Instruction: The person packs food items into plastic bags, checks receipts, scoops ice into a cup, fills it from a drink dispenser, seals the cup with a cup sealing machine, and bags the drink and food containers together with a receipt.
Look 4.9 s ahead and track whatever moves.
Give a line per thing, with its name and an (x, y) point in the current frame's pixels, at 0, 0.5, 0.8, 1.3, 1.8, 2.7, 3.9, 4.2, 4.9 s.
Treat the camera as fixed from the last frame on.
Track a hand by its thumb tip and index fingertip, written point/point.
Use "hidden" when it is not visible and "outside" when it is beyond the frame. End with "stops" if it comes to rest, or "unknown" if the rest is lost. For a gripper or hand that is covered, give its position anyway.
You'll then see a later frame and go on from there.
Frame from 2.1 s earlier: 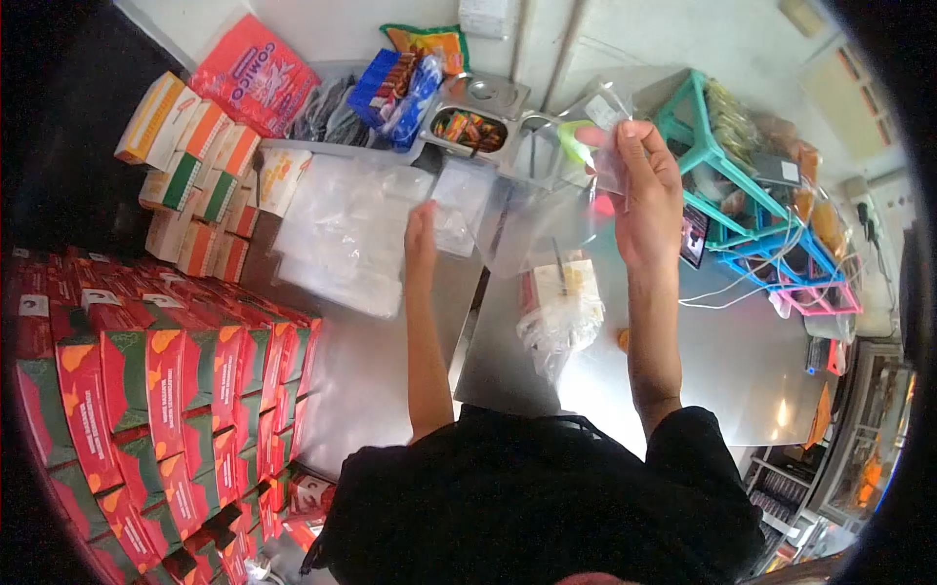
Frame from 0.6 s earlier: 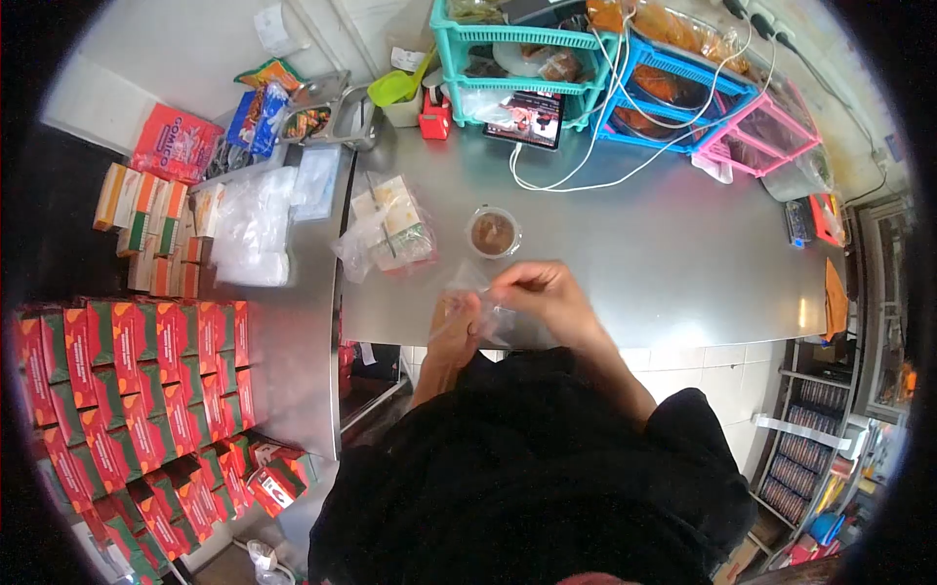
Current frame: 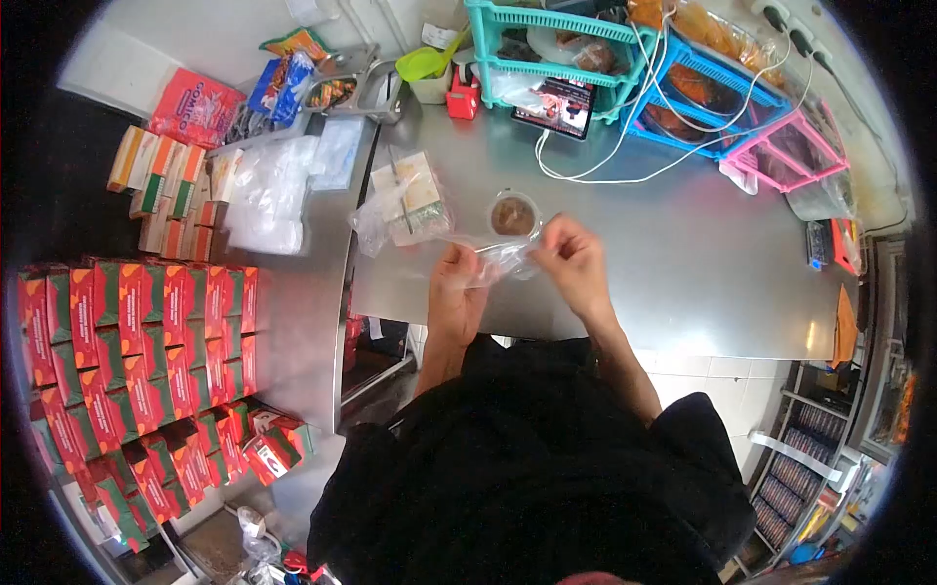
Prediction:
clear plastic cup bag: (490, 263) (526, 261) (533, 272) (531, 237) (481, 276) (469, 245) (487, 287) (487, 288) (484, 278)
sealed cup of brown drink: (512, 216) (512, 216) (512, 216) (512, 216) (512, 216) (527, 218) (477, 257) (476, 259) (478, 251)
left hand: (490, 256)/(478, 258) (490, 247)/(483, 272) (508, 262)/(500, 285) (484, 251)/(460, 248) (458, 269)/(456, 270) (440, 242)/(450, 255) (446, 265)/(463, 267) (441, 264)/(453, 267) (463, 256)/(456, 266)
right hand: (532, 247)/(549, 247) (570, 263)/(587, 271) (546, 261)/(562, 263) (598, 251)/(617, 256) (508, 266)/(515, 246) (527, 247)/(520, 194) (507, 251)/(506, 245) (507, 242)/(510, 240) (507, 250)/(507, 241)

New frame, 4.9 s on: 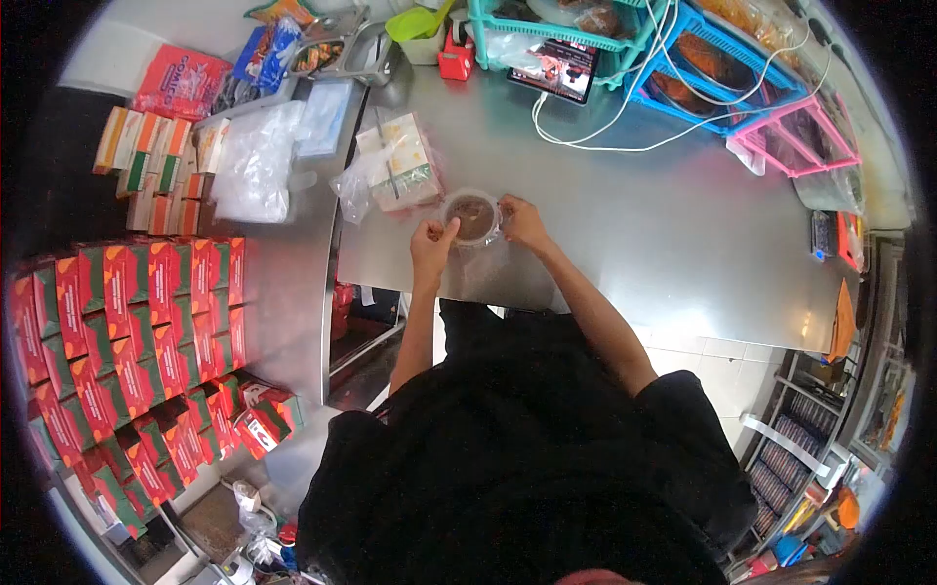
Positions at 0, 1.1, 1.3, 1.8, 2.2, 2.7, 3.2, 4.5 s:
clear plastic cup bag: (474, 246) (510, 208) (511, 212) (524, 218) (531, 223) (508, 251) (533, 225) (530, 235)
sealed cup of brown drink: (470, 216) (500, 188) (510, 200) (525, 218) (529, 224) (508, 257) (533, 227) (531, 239)
left hand: (452, 222)/(444, 233) (456, 171)/(460, 190) (475, 165)/(478, 189) (491, 163)/(486, 198) (518, 172)/(492, 202) (521, 186)/(506, 229) (518, 219)/(504, 203) (461, 245)/(459, 266)
right hand: (500, 216)/(500, 207) (532, 158)/(537, 145) (533, 147)/(540, 134) (545, 164)/(557, 162) (548, 170)/(554, 178) (531, 216)/(528, 222) (521, 185)/(529, 203) (593, 196)/(598, 194)

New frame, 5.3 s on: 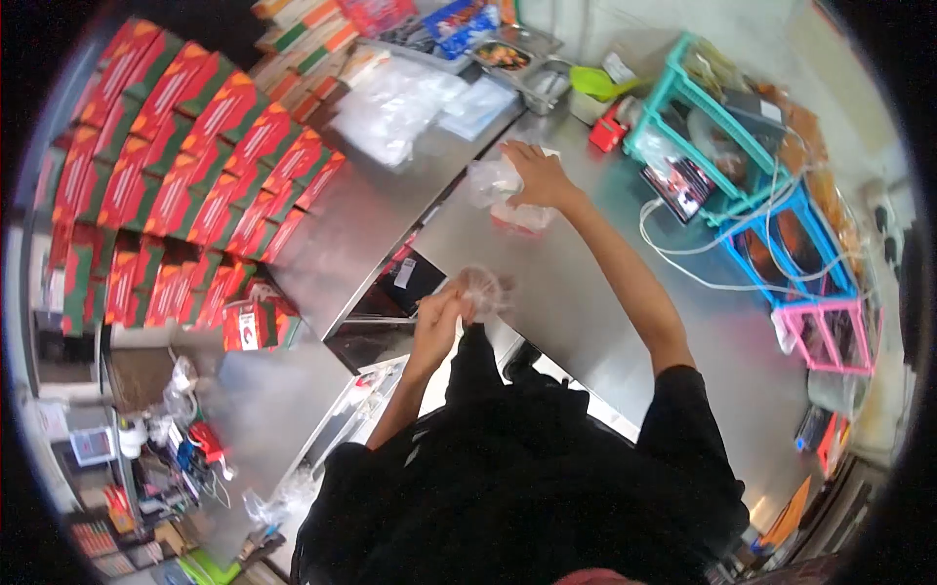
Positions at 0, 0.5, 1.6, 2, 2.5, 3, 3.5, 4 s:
clear plastic cup bag: (479, 292) (239, 462) (197, 441) hidden hidden hidden (191, 453) (190, 455)
sealed cup of brown drink: (480, 291) (240, 461) (197, 441) hidden hidden hidden (191, 453) (190, 455)
plastic bag of food boxes: (520, 193) (313, 354) (208, 466) stops
left hand: (460, 300)/(465, 310) (215, 464)/(219, 448) (190, 444)/(195, 446) (183, 438)/(186, 441) (187, 448)/(192, 448) (194, 451)/(198, 448) (202, 457)/(199, 450) (202, 463)/(206, 457)
right hand: (509, 185)/(505, 159) (298, 318)/(271, 300) (194, 448)/(191, 443) (192, 449)/(192, 443) (194, 463)/(194, 454) (194, 451)/(191, 446) (195, 456)/(195, 452) (195, 459)/(197, 457)

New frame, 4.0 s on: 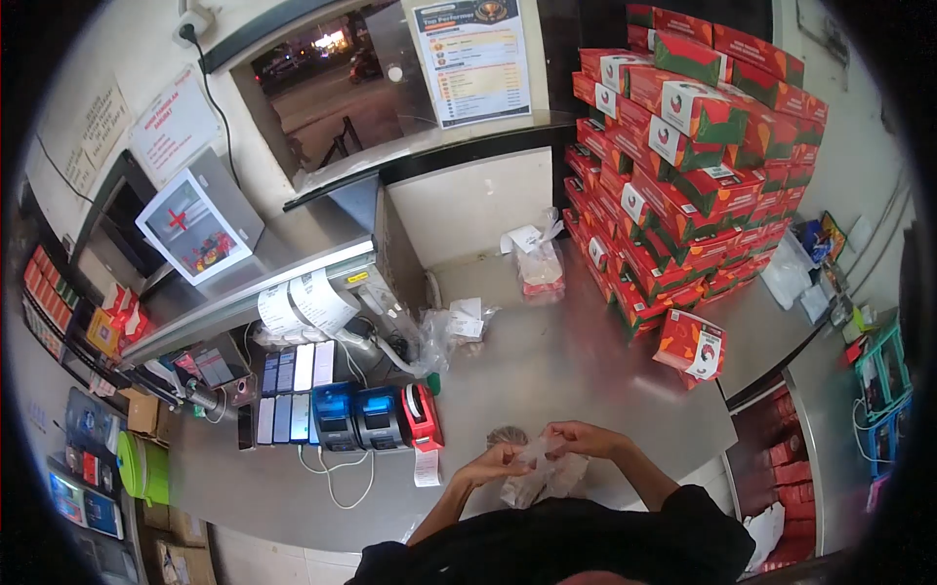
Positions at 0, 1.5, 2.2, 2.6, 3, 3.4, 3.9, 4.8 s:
clear plastic cup bag: (507, 437) (559, 441) (799, 436) (860, 419) (857, 336) (852, 313) (844, 311) (843, 310)
sealed cup of brown drink: (507, 437) (559, 441) (799, 436) (860, 419) (857, 337) (852, 314) (844, 311) (843, 311)
plastic bag of food boxes: (545, 475) (546, 498) (783, 490) (841, 444) (851, 354) (849, 327) stops
left hand: (529, 462)/(538, 456) (562, 455)/(558, 470) (806, 458)/(789, 469) (857, 401)/(852, 394) (861, 347)/(859, 346) (856, 320)/(853, 324) (846, 313)/(845, 320) (843, 310)/(842, 314)
right hand: (549, 451)/(546, 450) (568, 470)/(563, 464) (788, 476)/(798, 461) (850, 425)/(858, 413) (861, 342)/(849, 355) (858, 302)/(855, 313) (837, 304)/(838, 307) (846, 322)/(845, 329)

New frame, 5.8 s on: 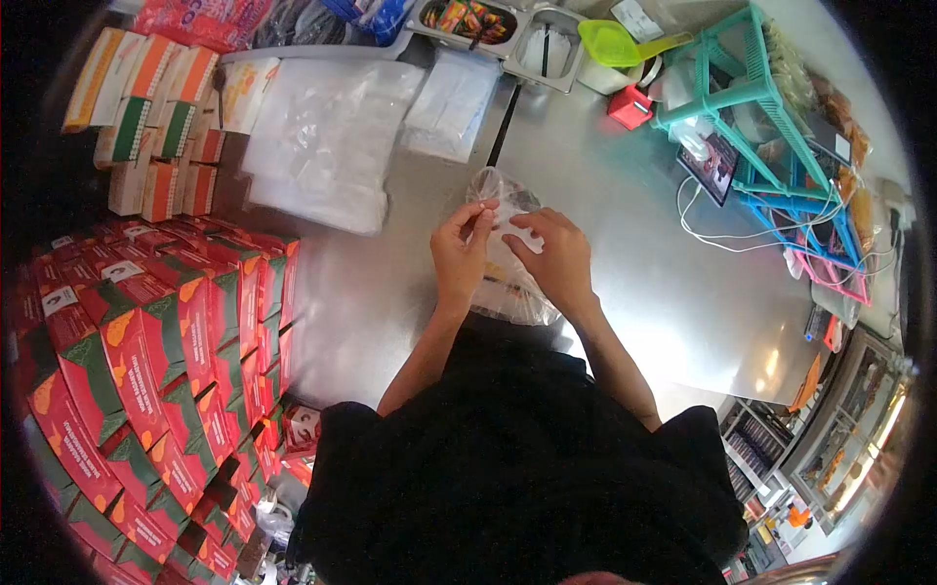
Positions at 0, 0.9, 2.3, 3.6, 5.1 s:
clear plastic cup bag: (490, 187) (494, 187) (494, 186) hidden (345, 533)
sealed cup of brown drink: (490, 189) (494, 189) (494, 187) hidden (348, 531)
plastic bag of food boxes: (512, 278) (516, 277) (520, 278) (487, 404) (336, 531)
white cable tie: (502, 222) (516, 208) (518, 213) hidden hidden
left hand: (487, 210)/(492, 203) (502, 212)/(503, 201) (511, 216)/(513, 209) (441, 449)/(432, 445) (352, 572)/(349, 564)
right hand: (513, 237)/(520, 225) (533, 219)/(535, 206) (531, 214)/(524, 201) (478, 469)/(471, 463) outside/(303, 582)

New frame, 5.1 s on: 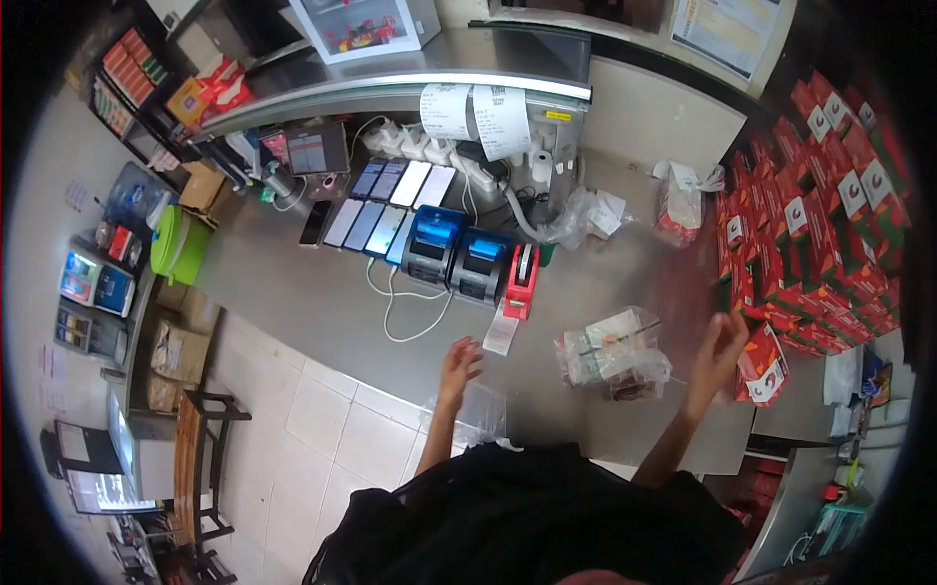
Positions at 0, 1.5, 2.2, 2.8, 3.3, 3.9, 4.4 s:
printed order receipt: (447, 111) (449, 251) (426, 306) (444, 316) (463, 320) (447, 322) (451, 307)
left hand: (473, 347)/(473, 338) (421, 259)/(435, 262) (423, 299)/(433, 300) (439, 305)/(447, 306) (465, 310)/(471, 313) (447, 313)/(453, 319) (449, 295)/(454, 299)
right hand: (708, 317)/(721, 308) (454, 246)/(455, 240) (442, 330)/(454, 327) (519, 305)/(515, 305) (499, 308)/(499, 303) (515, 298)/(514, 299) (521, 322)/(523, 325)

